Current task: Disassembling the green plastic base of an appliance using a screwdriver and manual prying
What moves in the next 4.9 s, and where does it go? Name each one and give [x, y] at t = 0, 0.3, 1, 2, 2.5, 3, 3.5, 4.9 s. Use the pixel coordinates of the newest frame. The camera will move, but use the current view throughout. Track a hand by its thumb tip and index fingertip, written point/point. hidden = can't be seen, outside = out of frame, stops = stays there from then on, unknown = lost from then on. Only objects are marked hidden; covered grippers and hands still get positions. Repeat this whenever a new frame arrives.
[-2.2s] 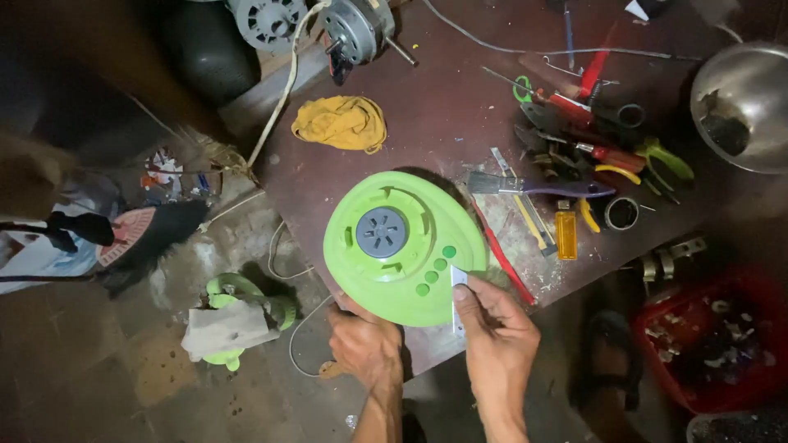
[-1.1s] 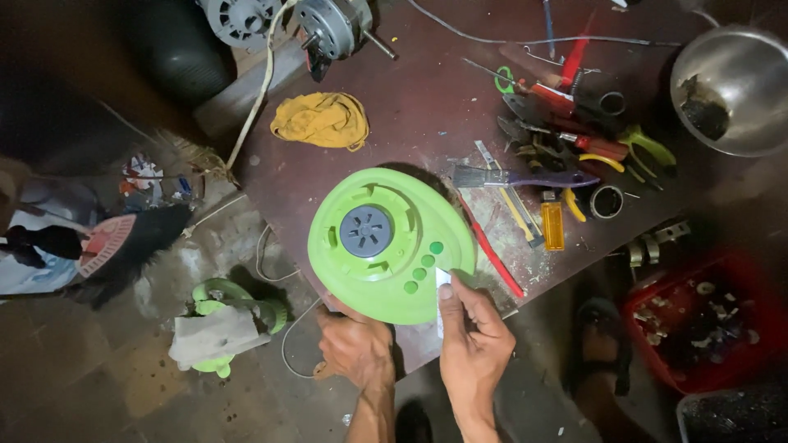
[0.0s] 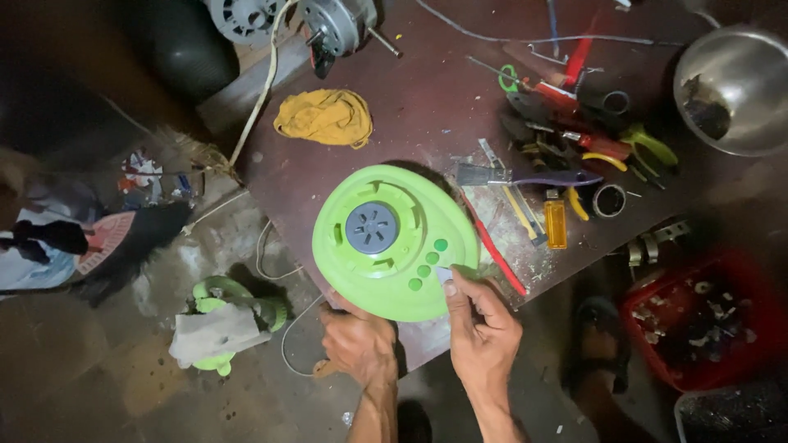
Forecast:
small metal blade: [446, 278] [451, 274] [454, 270] [455, 264] [451, 266] [448, 273] [439, 282] [441, 287]
right hand: [451, 290]/[449, 274] [456, 286]/[455, 269] [458, 283]/[457, 268] [464, 278]/[457, 261] [460, 277]/[455, 264] [457, 283]/[451, 274] [450, 293]/[445, 280] [452, 296]/[446, 285]

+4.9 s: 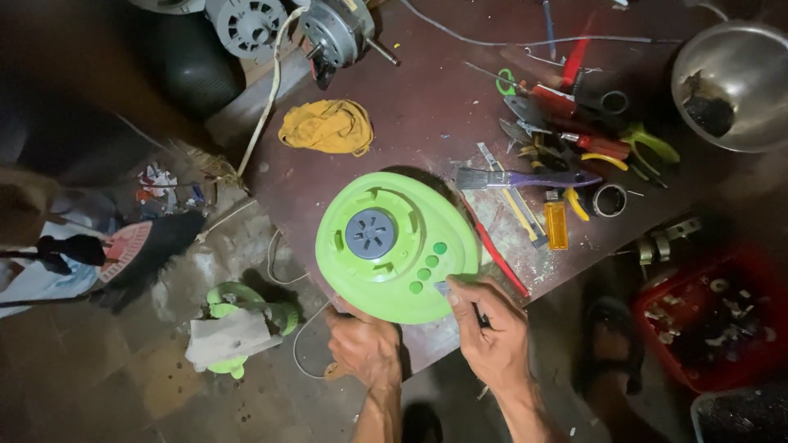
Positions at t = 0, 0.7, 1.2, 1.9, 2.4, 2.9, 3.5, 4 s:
small metal blade: [442, 289] [446, 285] [443, 285] [439, 289] [442, 281] [438, 288] [466, 271] [462, 268]
right hand: [453, 298]/[447, 287] [457, 295]/[451, 282] [454, 297]/[450, 285] [450, 301]/[444, 288] [453, 290]/[447, 278] [450, 297]/[443, 282] [477, 280]/[471, 267] [473, 280]/[468, 265]

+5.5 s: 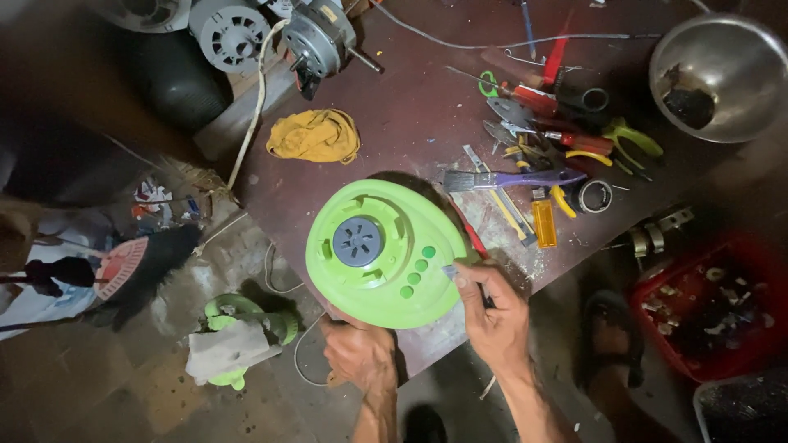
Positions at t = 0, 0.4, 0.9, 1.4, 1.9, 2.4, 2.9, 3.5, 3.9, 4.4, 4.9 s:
small metal blade: [449, 271] [451, 267] [448, 266] [445, 265] [450, 255] [443, 262] [446, 253] [442, 243] [442, 246] [444, 257] [438, 272]
left hand: [329, 302]/[329, 320] [329, 303]/[335, 321] [330, 302]/[342, 326] [333, 301]/[332, 321] [336, 300]/[336, 323] [330, 302]/[326, 318] [330, 300]/[333, 321] [331, 300]/[333, 320] [331, 300]/[334, 319] [346, 297]/[334, 323] [332, 301]/[340, 321]
right hand: [462, 283]/[455, 270] [463, 279]/[457, 268] [460, 275]/[454, 264] [458, 274]/[452, 265] [461, 264]/[456, 253] [454, 272]/[450, 262] [457, 263]/[452, 251] [455, 250]/[448, 241] [456, 252]/[447, 246] [461, 263]/[450, 258] [448, 284]/[443, 274]

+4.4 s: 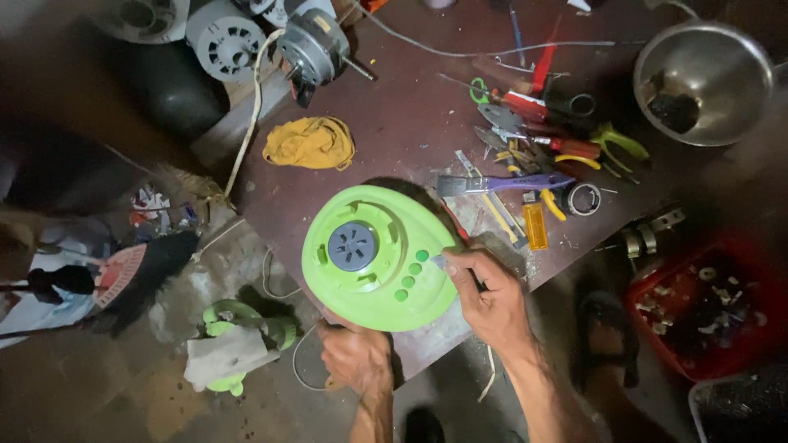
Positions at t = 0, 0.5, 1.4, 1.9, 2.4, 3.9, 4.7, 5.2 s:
small metal blade: [438, 262] [432, 277] [432, 269] [431, 266] hidden hidden hidden hidden
left hand: [343, 302]/[332, 328] [329, 307]/[338, 326] stops
right hand: [455, 268]/[444, 263] [442, 289]/[437, 279] [441, 276]/[436, 269] [438, 272]/[434, 273] [436, 273]/[428, 268] [422, 284]/[417, 283] [430, 305]/[426, 297] [414, 302]/[404, 293]

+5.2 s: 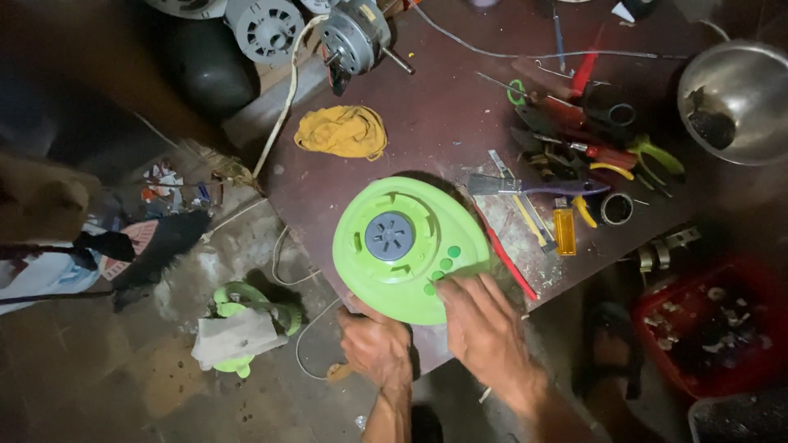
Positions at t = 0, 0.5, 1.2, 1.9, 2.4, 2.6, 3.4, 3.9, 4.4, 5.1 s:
small metal blade: hidden hidden hidden [438, 308] [432, 306] [430, 307] [446, 307] [445, 303] [474, 285] [465, 297]
right hand: [447, 295]/[436, 284] [457, 287]/[439, 284] [458, 320]/[454, 306] [448, 318]/[446, 309] [438, 317]/[438, 308] [435, 320]/[434, 307] [453, 319]/[452, 309] [453, 310]/[452, 303] [482, 300]/[482, 287] [470, 310]/[467, 301]

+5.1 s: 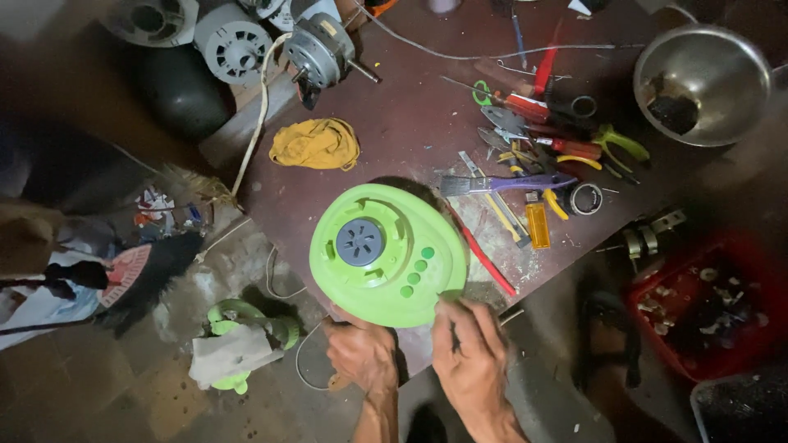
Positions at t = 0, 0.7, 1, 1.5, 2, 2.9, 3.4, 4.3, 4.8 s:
small metal blade: [440, 295] [472, 281] [457, 247] [451, 243] [452, 246] [466, 266] [458, 275] hidden hidden
purple-handled paintbrush: [507, 183] [507, 183] [507, 183] [507, 183] [507, 183] [507, 183] [507, 183] [505, 181] [511, 284]
right hand: [445, 308]/[441, 299] [479, 279]/[473, 264] [465, 244]/[463, 235] [457, 250]/[456, 241] [458, 256]/[456, 245] [472, 273]/[471, 262] [461, 282]/[460, 272] [529, 195]/[533, 168] [522, 298]/[515, 275]

